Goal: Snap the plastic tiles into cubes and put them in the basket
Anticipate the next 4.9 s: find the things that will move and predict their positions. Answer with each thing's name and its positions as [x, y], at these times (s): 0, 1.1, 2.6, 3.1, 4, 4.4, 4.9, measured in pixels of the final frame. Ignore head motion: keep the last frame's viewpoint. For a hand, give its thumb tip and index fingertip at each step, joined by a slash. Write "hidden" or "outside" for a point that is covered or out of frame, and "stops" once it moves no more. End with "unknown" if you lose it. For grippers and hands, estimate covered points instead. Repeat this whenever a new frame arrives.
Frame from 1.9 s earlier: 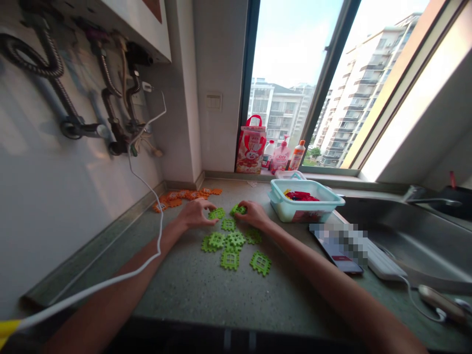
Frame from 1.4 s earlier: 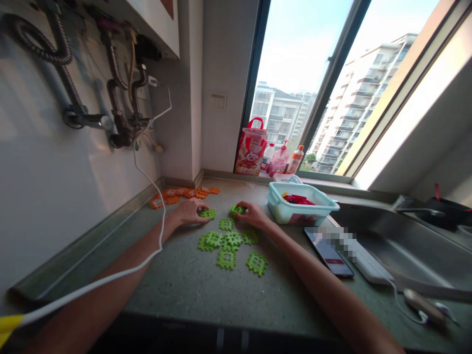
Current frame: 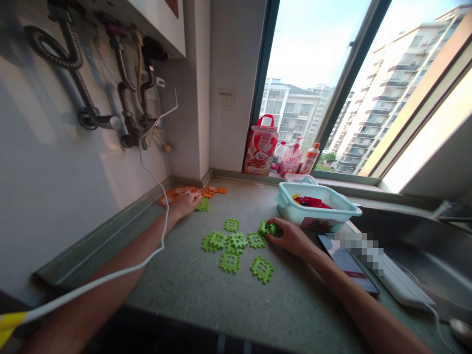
stack of green tiles: [268, 229] [257, 238] [272, 224] [303, 195] [300, 199] stops
stack of green tiles: hidden hidden hidden hidden [242, 238] [263, 230] [261, 231]
left hand: [201, 196]/[201, 200] [229, 229]/[229, 219] [238, 207]/[238, 204] [215, 210]/[218, 211] [220, 231]/[215, 231] [219, 219]/[217, 217] [211, 247]/[213, 234]
right hand: [268, 236]/[266, 227] [262, 248]/[255, 235] [276, 233]/[271, 219] [303, 198]/[305, 192] [250, 243]/[245, 237] [266, 224]/[262, 226] [264, 239]/[258, 228]

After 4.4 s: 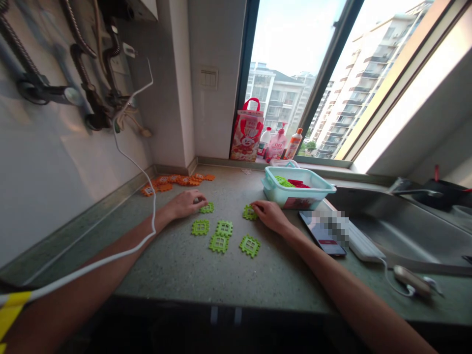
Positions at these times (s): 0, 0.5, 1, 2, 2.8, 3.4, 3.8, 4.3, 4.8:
green plastic tile: [249, 246] [249, 246] [249, 246] [253, 227] [252, 227] hidden hidden hidden hidden
green plastic tile: [200, 227] [202, 226] [206, 206] hidden hidden hidden hidden hidden hidden
green plastic tile: [224, 228] [224, 228] [224, 228] [227, 223] [217, 212] [206, 207] [212, 213] hidden hidden
stack of green tiles: [250, 212] [248, 213] [250, 236] [253, 226] [252, 226] [220, 245] [234, 226] [238, 219] [235, 221]
left hand: [207, 205]/[205, 204] [200, 232]/[201, 220] [205, 213]/[204, 203] [223, 229]/[228, 221] [220, 221]/[222, 206] [208, 215]/[207, 200] [213, 221]/[213, 210] [232, 234]/[232, 222] [225, 233]/[219, 221]
right hand: [253, 206]/[249, 209] [251, 220]/[246, 211] [255, 242]/[245, 230] [254, 234]/[248, 225] [252, 233]/[245, 223] [220, 259]/[213, 242] [233, 235]/[226, 223] [240, 228]/[234, 216] [248, 227]/[246, 220]

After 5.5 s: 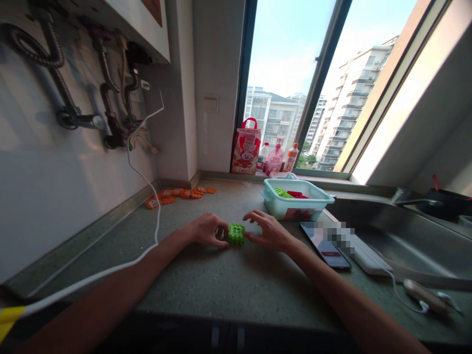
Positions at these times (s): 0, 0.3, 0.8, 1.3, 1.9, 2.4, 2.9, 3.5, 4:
stack of green tiles: [236, 233] [236, 235] [253, 214] [290, 187] [286, 189] stops
pile of orange tiles: [177, 195] [177, 195] [177, 195] [177, 195] [177, 195] [185, 193] [188, 193] [221, 209] [214, 212]
left hand: [226, 246]/[223, 241] [216, 226]/[209, 229] [216, 214]/[212, 222] [217, 212]/[212, 221] [217, 212]/[213, 221] [191, 193]/[185, 187] [188, 200]/[189, 191] [222, 219]/[223, 206] [219, 193]/[220, 193]
right hand: [246, 235]/[242, 224] [234, 246]/[225, 224] [250, 220]/[243, 205] [287, 189]/[287, 184] [271, 185]/[269, 181] [240, 230]/[235, 221] [239, 229]/[233, 221] [242, 228]/[237, 214] [244, 226]/[239, 219]

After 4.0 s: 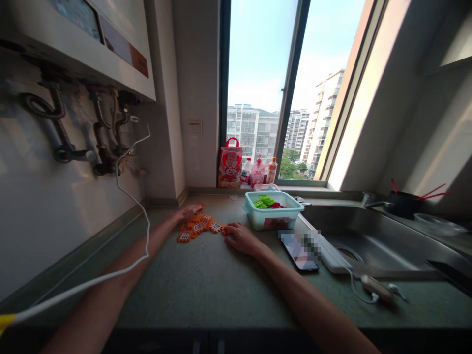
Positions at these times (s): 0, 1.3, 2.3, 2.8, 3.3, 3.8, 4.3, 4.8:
stack of orange tiles: hidden [225, 246] [207, 255] [213, 256] [219, 244] [207, 257] [221, 244] [209, 252]
left hand: [205, 208]/[207, 208] [169, 219]/[167, 219] [190, 232]/[190, 235] [184, 253]/[184, 247] [208, 247]/[205, 253] [181, 238]/[181, 230] [177, 257]/[176, 247] [197, 241]/[203, 235]
right hand: [227, 238]/[223, 231] [222, 255]/[223, 240] [209, 262]/[201, 254] [216, 263]/[209, 255] [218, 250]/[212, 243] [208, 266]/[201, 256] [220, 251]/[215, 244] [210, 258]/[205, 250]

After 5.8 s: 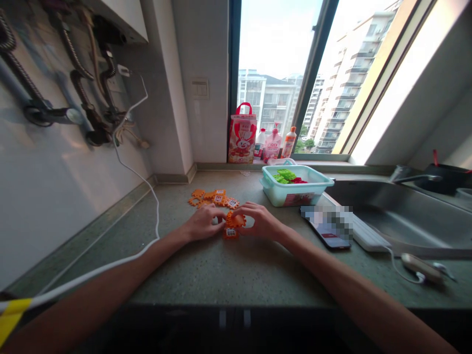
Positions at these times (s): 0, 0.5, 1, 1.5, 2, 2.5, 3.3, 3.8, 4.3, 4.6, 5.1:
stack of orange tiles: [235, 220] [230, 230] stops
orange plastic tile: [232, 203] [232, 203] [241, 211] [246, 211] [253, 212] [250, 215] [240, 211] [229, 223] stops
orange plastic tile: hidden [204, 215] [206, 223] [225, 217] [231, 226] [230, 227] [229, 225] hidden hidden hidden hidden
left hand: [226, 222]/[227, 223] [203, 224]/[198, 216] [206, 217]/[202, 217] [217, 224]/[221, 212] [227, 238]/[230, 216] [223, 241]/[215, 240] [205, 216]/[206, 206] [200, 217]/[207, 209] [202, 210]/[200, 212] [203, 208]/[205, 209] [208, 219]/[208, 210]
right hand: [238, 228]/[232, 220] [233, 236]/[228, 223] [241, 217]/[246, 215] [245, 215]/[241, 206] [250, 216]/[253, 209] [245, 236]/[244, 241] [243, 218]/[240, 211] [238, 218]/[233, 214] [221, 208]/[220, 195] [218, 198]/[220, 199] [253, 209]/[250, 207]

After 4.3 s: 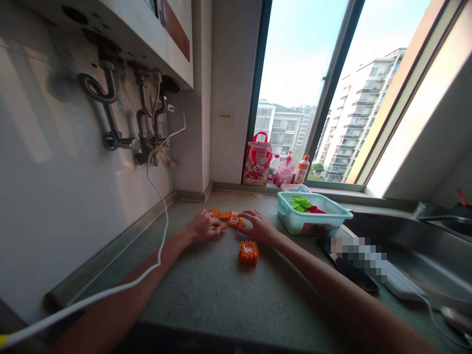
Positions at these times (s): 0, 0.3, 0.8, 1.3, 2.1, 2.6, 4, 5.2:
left hand: [221, 231]/[218, 232] [221, 228]/[223, 229] [228, 240]/[227, 231] [249, 256]/[248, 238] [220, 224]/[216, 215] [250, 236]/[252, 247] [250, 229]/[248, 239] [223, 221]/[222, 217]
right hand: [239, 230]/[238, 217] [236, 220]/[237, 221] [271, 235]/[267, 232] [274, 242]/[269, 234] [259, 247]/[252, 232] [263, 255]/[255, 244] [262, 245]/[253, 238] [253, 254]/[251, 241]

